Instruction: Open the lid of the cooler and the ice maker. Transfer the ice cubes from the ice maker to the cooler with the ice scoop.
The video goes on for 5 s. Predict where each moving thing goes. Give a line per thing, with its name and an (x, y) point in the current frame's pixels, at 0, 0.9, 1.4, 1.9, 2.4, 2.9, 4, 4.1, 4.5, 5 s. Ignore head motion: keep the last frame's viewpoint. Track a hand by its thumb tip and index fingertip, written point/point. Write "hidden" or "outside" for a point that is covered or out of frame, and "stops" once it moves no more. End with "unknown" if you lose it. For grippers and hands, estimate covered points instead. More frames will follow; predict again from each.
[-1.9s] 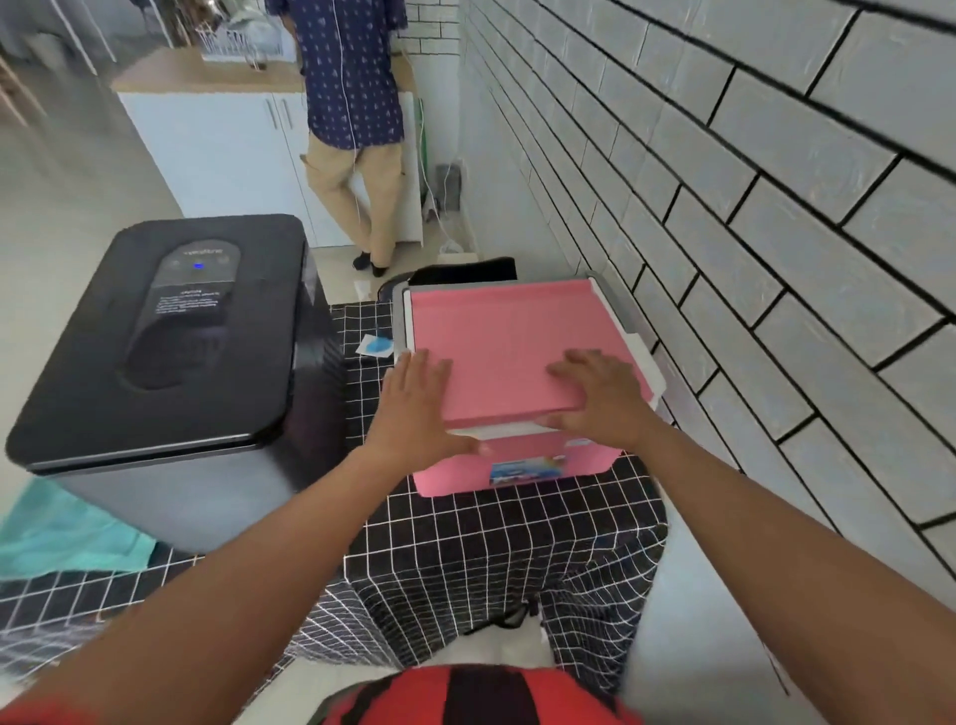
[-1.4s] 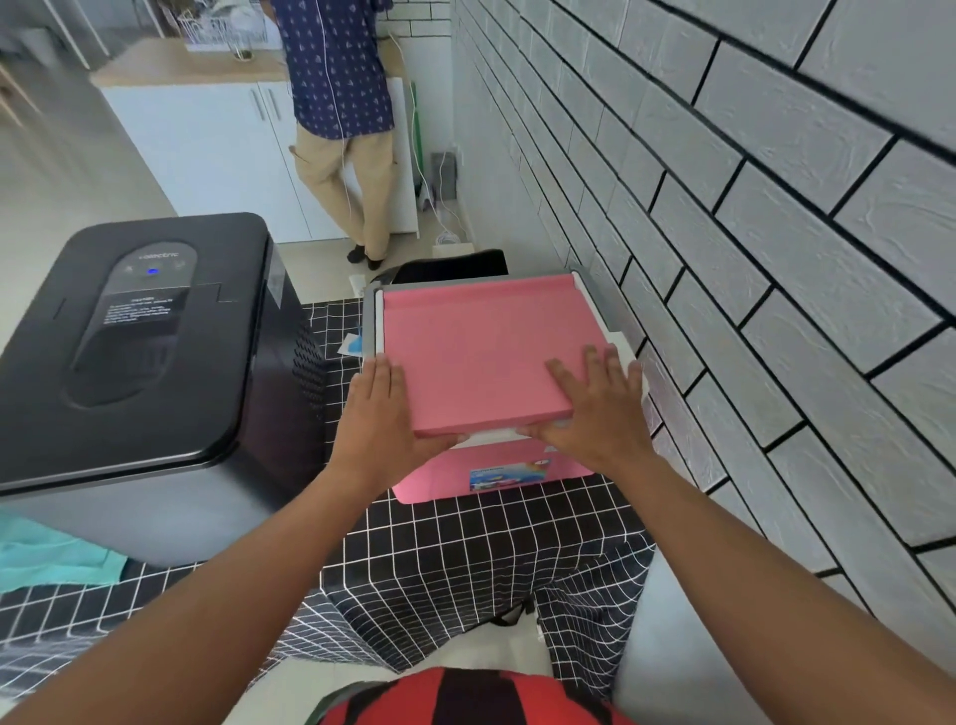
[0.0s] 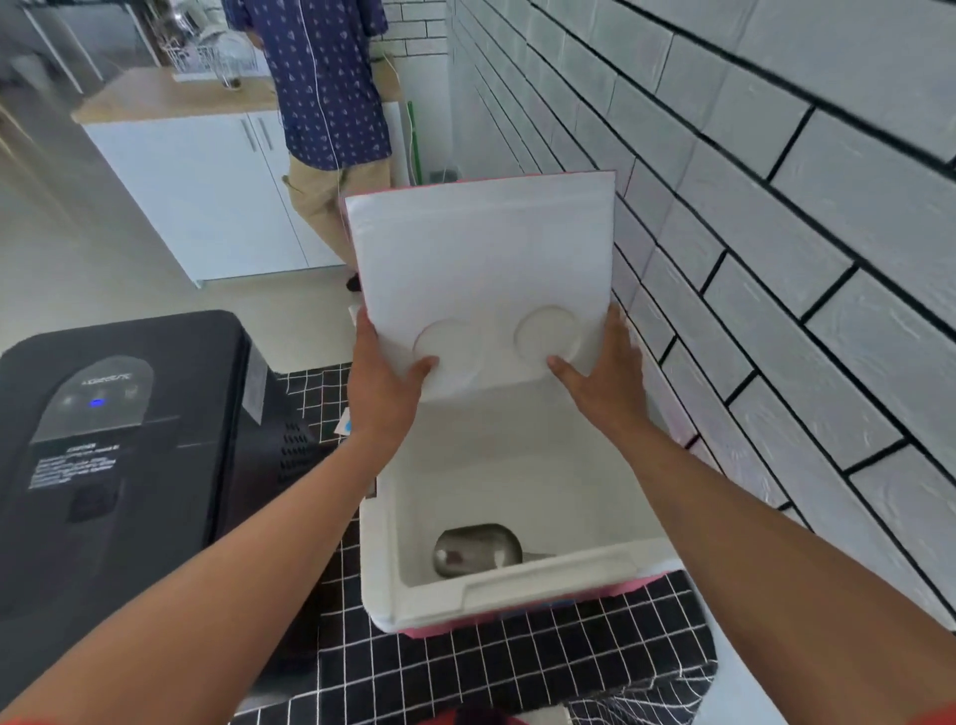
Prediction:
pink and white cooler lid: (485, 284) (478, 327) (486, 329) stops
black ice maker lid: (82, 516) (82, 516) (82, 516) (126, 513) (99, 521) (85, 429) (94, 333) (91, 334) (70, 338) (70, 338)
left hand: (434, 356)/(371, 307) (403, 374)/(393, 347) (120, 539)/(110, 485) outside outside outside outside outside (49, 455)/(61, 439) (402, 480)/(373, 449)
right hand: (550, 356)/(616, 305) (555, 397)/(575, 348) (324, 526)/(326, 480) outside/(158, 556) outside/(161, 560) outside/(100, 448) (126, 402)/(181, 321) (132, 410)/(177, 326) (296, 494)/(313, 443) (485, 468)/(487, 431)

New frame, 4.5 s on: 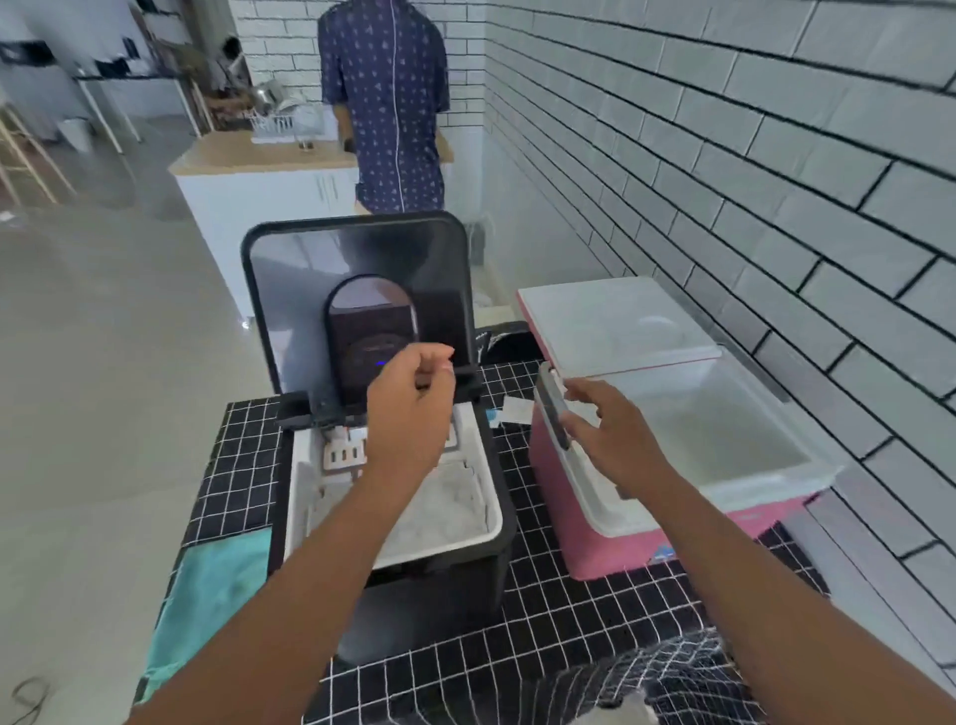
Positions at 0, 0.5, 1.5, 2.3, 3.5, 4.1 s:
metal ice scoop: (623, 500) (623, 500) (623, 504) (642, 440) (432, 452) (421, 507)
left hand: (443, 367)/(455, 355) (600, 423)/(563, 405) (580, 431)/(546, 395) (587, 430)/(549, 395) (300, 524)/(276, 460) (295, 515)/(275, 457)
right hand: (562, 414)/(563, 381) (660, 414)/(652, 389) (671, 505)/(670, 499) (673, 453)/(680, 452) (480, 446)/(497, 448) (460, 463)/(457, 470)

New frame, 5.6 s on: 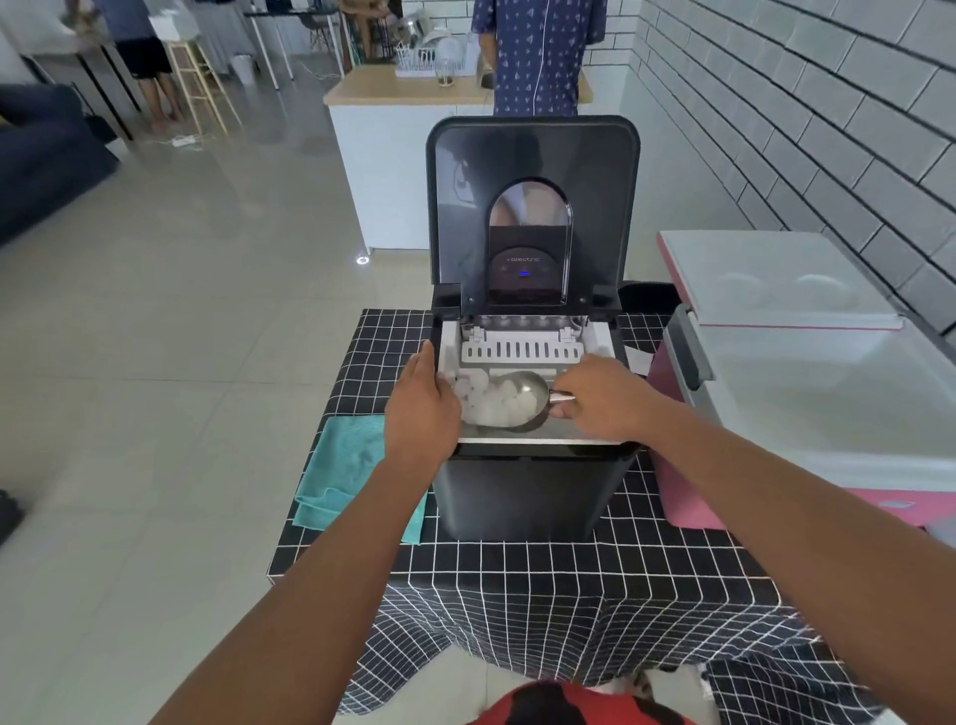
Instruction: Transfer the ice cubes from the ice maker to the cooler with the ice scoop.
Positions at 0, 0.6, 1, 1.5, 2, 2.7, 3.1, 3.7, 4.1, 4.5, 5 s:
metal ice scoop: (511, 402) (542, 376) (621, 336) (816, 374) (824, 416) (808, 390) (803, 396) (726, 319) (582, 372) (564, 404) (556, 406)
scoopful of ice cubes: (497, 401) (529, 376) (608, 334) (805, 371) (820, 422) hidden hidden hidden hidden hidden hidden
left hand: (436, 373)/(426, 342) (436, 376)/(424, 342) (483, 346)/(467, 309) (728, 350)/(722, 324) (715, 382)/(692, 341) (720, 379)/(699, 343) (715, 384)/(692, 339) (591, 324)/(584, 288) (443, 391)/(420, 347) stops
right hand: (546, 407)/(562, 404) (581, 390)/(586, 375) (662, 363)/(672, 358) (856, 401)/(893, 414) (871, 429)/(886, 434) (857, 420)/(857, 425) (856, 422)/(855, 427) (776, 353)/(782, 347) (634, 352)/(641, 354) (585, 364)/(573, 372) (594, 386)/(600, 382)

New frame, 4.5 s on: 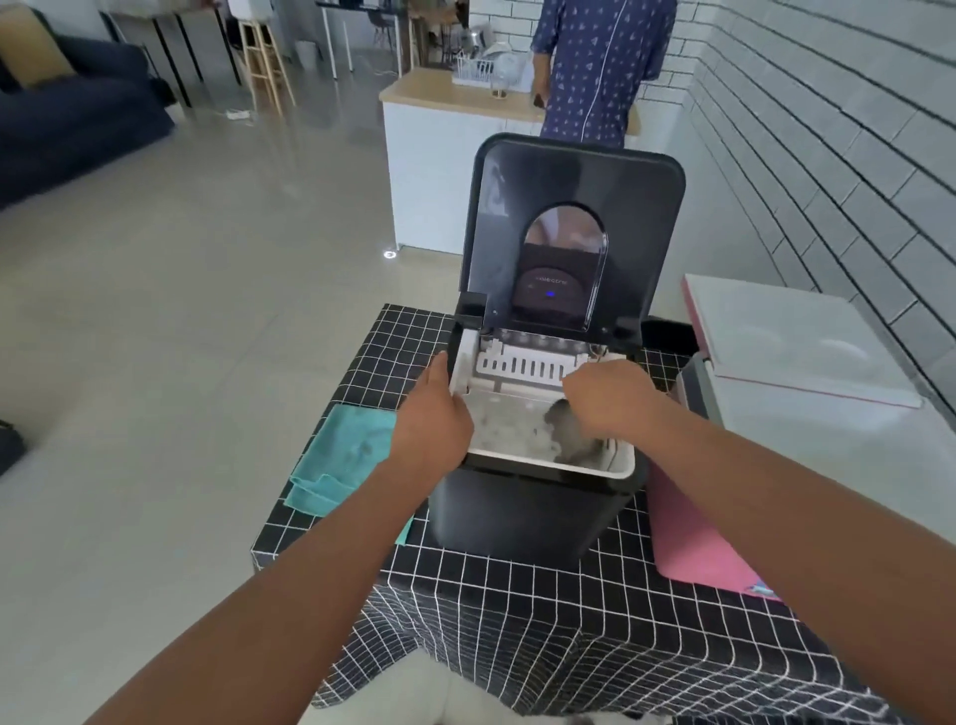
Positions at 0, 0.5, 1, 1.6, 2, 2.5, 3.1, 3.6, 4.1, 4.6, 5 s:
metal ice scoop: (572, 431) (563, 431) (534, 433) (527, 430) (523, 425) (529, 416) (533, 411) (555, 401) (699, 403) (840, 479) (842, 487)
scoopful of ice cubes: hidden hidden (511, 435) (502, 424) (508, 422) (514, 413) (519, 405) (541, 393) (688, 396) (835, 476) hidden
left hand: (453, 394)/(438, 350) (454, 393)/(439, 349) (453, 391)/(440, 349) (452, 391)/(441, 351) (452, 385)/(440, 351) (452, 385)/(440, 351) (452, 387)/(441, 352) (453, 386)/(444, 352) (581, 369)/(574, 329) (744, 440)/(714, 394) (735, 439)/(707, 398)
right hand: (599, 395)/(585, 400) (604, 417)/(611, 414) (568, 439)/(578, 434) (553, 436)/(564, 427) (561, 432)/(573, 430) (563, 429)/(574, 427) (568, 425)/(578, 419) (592, 427)/(594, 416) (743, 445)/(740, 439) (890, 505)/(898, 517) (892, 513)/(890, 514)

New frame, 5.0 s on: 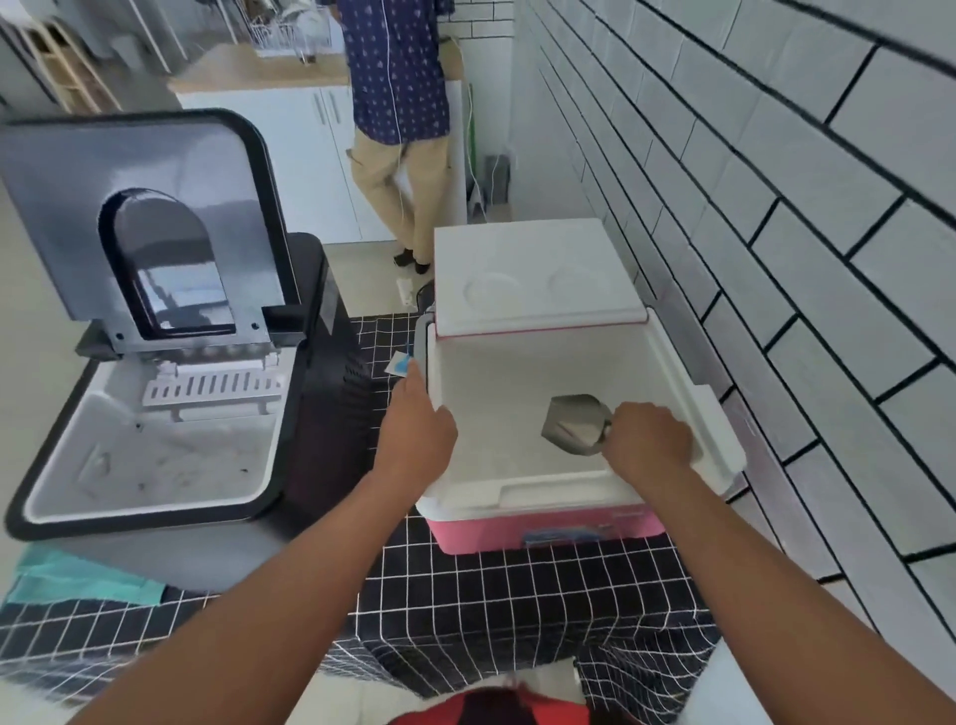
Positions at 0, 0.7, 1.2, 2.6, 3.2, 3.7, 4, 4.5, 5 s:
metal ice scoop: (577, 423) (535, 351) (228, 373) (223, 460) (213, 464) (191, 465) (186, 470) (172, 469) (158, 462)
scoopful of ice cubes: hidden hidden hidden hidden (175, 471) (164, 469) (160, 472) (152, 466) (145, 458)
left hand: (440, 407)/(416, 368) (412, 383)/(420, 359) (84, 421)/(71, 408) (79, 428)/(78, 387) (87, 427)/(74, 383) (81, 430)/(80, 394) (82, 430)/(83, 393) (82, 429)/(85, 391) (60, 417)/(82, 392)
right hand: (618, 439)/(619, 439) (578, 388)/(579, 395) (285, 365)/(293, 360) (252, 442)/(254, 443) (235, 456)/(250, 451) (224, 460)/(227, 453) (213, 468)/(227, 461) (211, 472)/(214, 467) (210, 475)/(218, 474)

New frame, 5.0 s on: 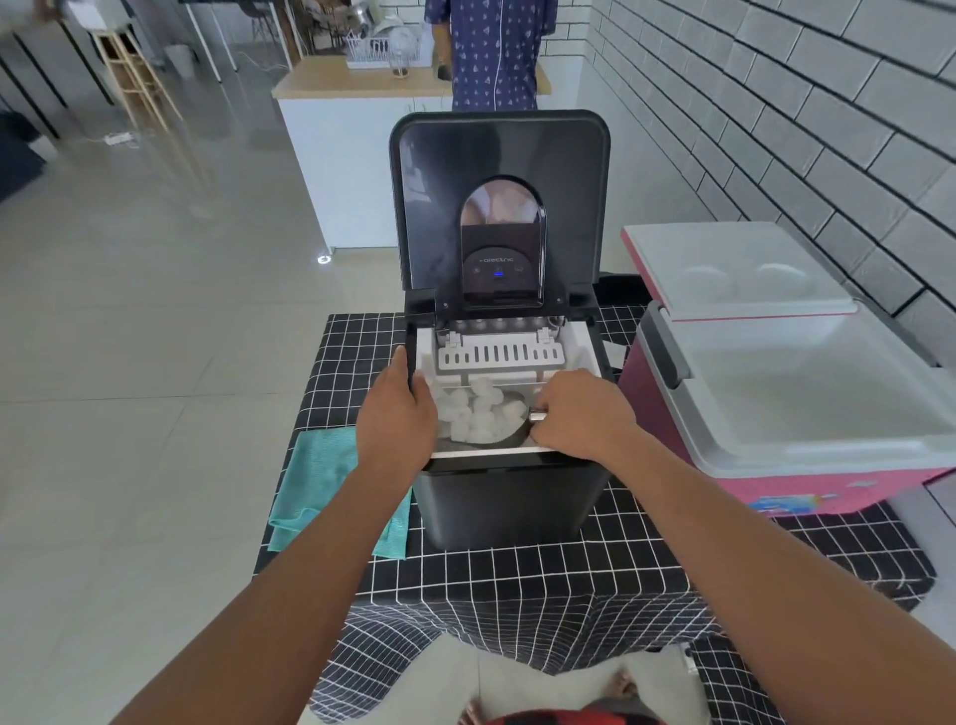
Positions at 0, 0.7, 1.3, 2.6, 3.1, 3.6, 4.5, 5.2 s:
metal ice scoop: (491, 416) (516, 400) (645, 348) (842, 384) (757, 323) (562, 381) (530, 421) (515, 429)
scoopful of ice cubes: (480, 411) (505, 397) (636, 340) hidden hidden hidden hidden hidden
left hand: (415, 372)/(410, 353) (410, 376)/(406, 349) (516, 352)/(501, 314) (704, 380)/(676, 346) (619, 327)/(595, 289) (418, 394)/(397, 345) (419, 386)/(398, 342) (420, 387)/(404, 349)
right hand: (540, 427)/(552, 426) (562, 412)/(565, 388) (685, 384)/(696, 370) (896, 403)/(911, 411) (812, 347)/(868, 352) (606, 349)/(595, 359) (558, 398)/(564, 398) (542, 421)/(543, 415)

